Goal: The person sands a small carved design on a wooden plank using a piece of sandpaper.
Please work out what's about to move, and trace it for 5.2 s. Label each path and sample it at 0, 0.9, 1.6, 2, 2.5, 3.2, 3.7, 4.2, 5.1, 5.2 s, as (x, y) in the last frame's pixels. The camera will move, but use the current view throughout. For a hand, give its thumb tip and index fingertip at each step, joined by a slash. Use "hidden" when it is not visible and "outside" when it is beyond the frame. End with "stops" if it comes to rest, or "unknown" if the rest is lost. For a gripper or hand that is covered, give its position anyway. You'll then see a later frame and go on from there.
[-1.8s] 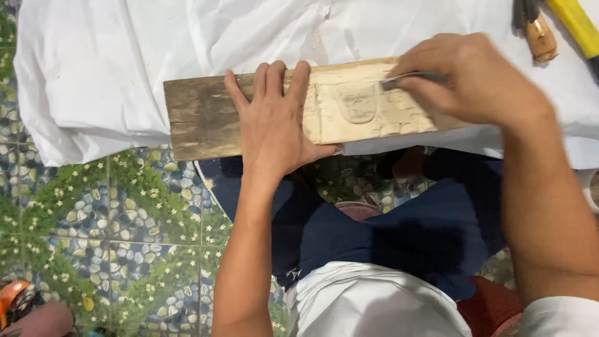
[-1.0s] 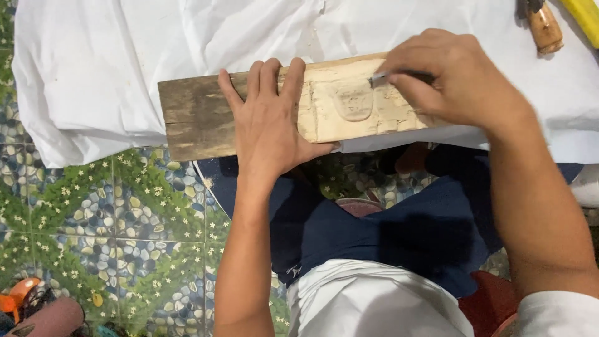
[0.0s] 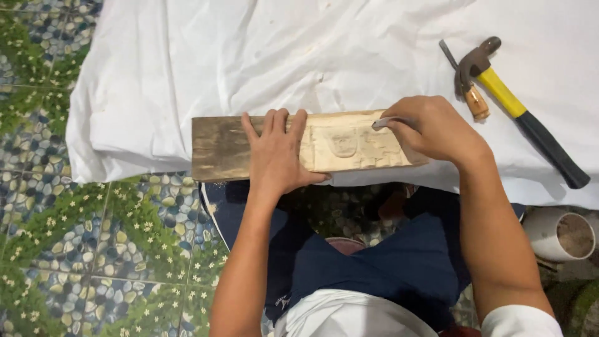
folded gray sandpaper: (391, 121) (400, 107) (399, 108) (405, 109) (404, 108) (405, 111) (409, 114) (411, 120) (415, 137) (409, 132)
carved wooden plank: (309, 145) (302, 123) (304, 123) (302, 123) (306, 123) (306, 124) (306, 125) (307, 126) (308, 137) (309, 139)
left hand: (322, 179)/(303, 115) (314, 161)/(296, 93) (318, 160)/(299, 92) (316, 160)/(299, 92) (318, 161)/(302, 93) (319, 161)/(303, 93) (319, 163)/(305, 94) (320, 165)/(304, 96) (320, 175)/(307, 107) (322, 176)/(309, 109)
right hand: (390, 125)/(384, 121) (402, 115)/(393, 104) (394, 112)/(392, 102) (398, 115)/(399, 101) (398, 112)/(398, 102) (396, 114)/(396, 104) (401, 120)/(402, 107) (409, 125)/(408, 115) (414, 141)/(414, 131) (405, 136)/(407, 126)

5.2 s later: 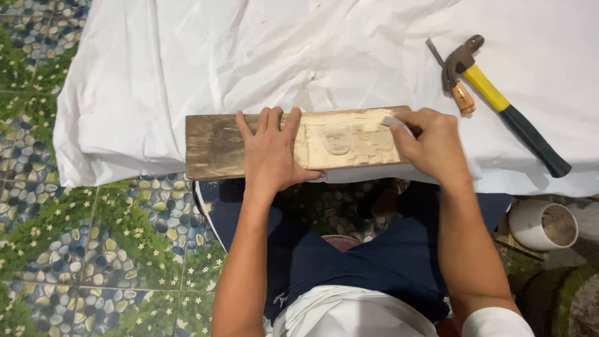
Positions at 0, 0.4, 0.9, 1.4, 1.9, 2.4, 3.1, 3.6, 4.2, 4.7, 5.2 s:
folded gray sandpaper: (397, 125) (408, 139) (396, 173) (396, 181) (393, 178) (401, 189) (397, 188) (396, 201) (383, 204) (388, 186) (394, 184)
carved wooden plank: (299, 142) (301, 144) (302, 146) (302, 150) (300, 152) (302, 151) (303, 157) stops
left hand: (316, 177)/(297, 113) (317, 179)/(299, 115) (316, 181)/(300, 118) (317, 184)/(300, 121) (316, 186)/(299, 123) (316, 186)/(302, 123) (321, 193)/(306, 127) (320, 195)/(306, 133) (318, 197)/(304, 133) (317, 194)/(309, 130) (314, 192)/(307, 128)
right hand: (393, 129)/(395, 119) (401, 144)/(405, 136) (387, 168)/(391, 164) (390, 168)/(398, 171) (387, 168)/(394, 167) (406, 174)/(406, 165) (398, 177)/(407, 185) (396, 188)/(403, 196) (385, 192)/(397, 207) (391, 171)/(393, 180) (395, 171)/(400, 178)

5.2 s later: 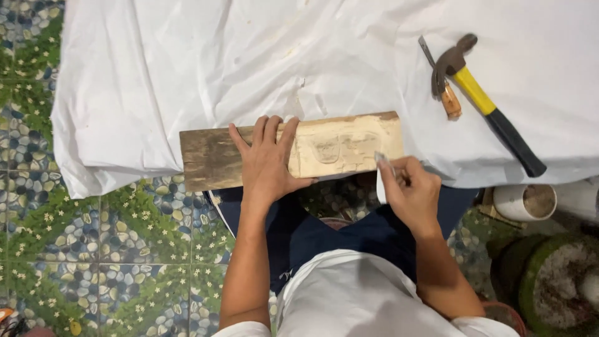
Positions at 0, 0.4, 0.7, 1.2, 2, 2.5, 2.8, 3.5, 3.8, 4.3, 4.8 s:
folded gray sandpaper: (382, 175) (372, 182) (363, 183) (360, 193) (361, 190) (362, 186) (362, 179) (363, 179) (363, 182) (361, 187) (364, 180)
left hand: (306, 182)/(296, 120) (304, 184)/(294, 124) (315, 180)/(290, 126) (313, 182)/(290, 129) (311, 191)/(295, 129) (309, 190)/(302, 131) (311, 185)/(296, 126) (320, 178)/(297, 123) stops
right hand: (384, 163)/(388, 168) (373, 170)/(379, 176) (361, 171)/(369, 178) (359, 181)/(366, 187) (362, 177)/(370, 188) (363, 174)/(370, 181) (361, 168)/(367, 175) (362, 165)/(369, 172) (364, 168)/(369, 175) (359, 176)/(366, 181) (364, 167)/(371, 175)

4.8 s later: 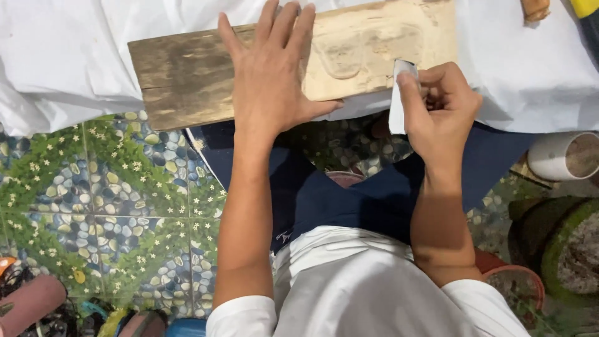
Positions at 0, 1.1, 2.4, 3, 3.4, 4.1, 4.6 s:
folded gray sandpaper: (402, 95) (407, 103) (396, 110) (398, 109) (401, 107) (399, 102) (400, 96)
right hand: (404, 76)/(414, 88) (409, 81)/(418, 89) (397, 90)/(407, 101) (400, 89)/(409, 102) (404, 86)/(413, 97) (403, 80)/(413, 95) (400, 73)/(410, 87)

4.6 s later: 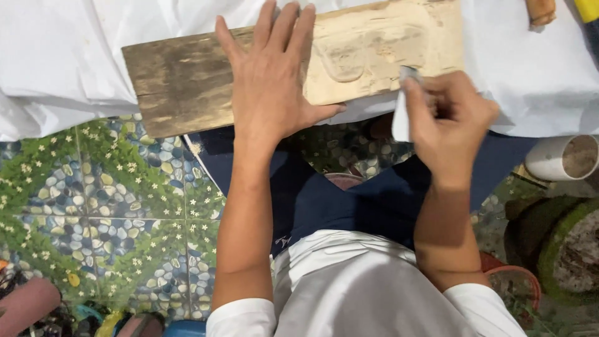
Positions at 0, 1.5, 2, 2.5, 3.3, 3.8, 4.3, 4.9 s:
folded gray sandpaper: (405, 102) (425, 111) (416, 128) (442, 110) (357, 48) (359, 42) (355, 49) (349, 23)
carved wooden plank: (299, 64) (358, 54) (358, 54) (358, 54) (308, 35) (308, 33) (308, 38) (312, 31)
right hand: (405, 79)/(415, 93) (432, 89)/(436, 93) (420, 105)/(426, 107) (442, 89)/(448, 92) (345, 41)/(353, 35) (341, 31)/(353, 34) (338, 30)/(352, 40) (332, 15)/(354, 29)

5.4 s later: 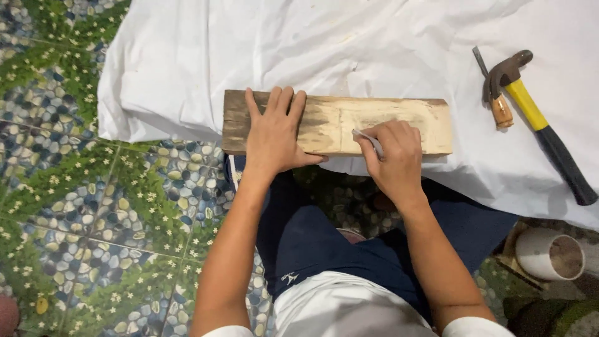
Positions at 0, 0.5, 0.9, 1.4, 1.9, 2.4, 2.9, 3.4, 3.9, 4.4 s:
folded gray sandpaper: (369, 140) (368, 136) (361, 130) (440, 108) (421, 111) (421, 109) (392, 113) (396, 112) (398, 109) (410, 111)
right hand: (356, 129)/(364, 134) (359, 130)/(363, 129) (355, 126)/(356, 127) (430, 106)/(428, 102) (416, 113)/(411, 107) (411, 112)/(408, 108) (387, 114)/(380, 113) (385, 113)/(383, 112) (384, 114)/(383, 111) (401, 114)/(399, 111)

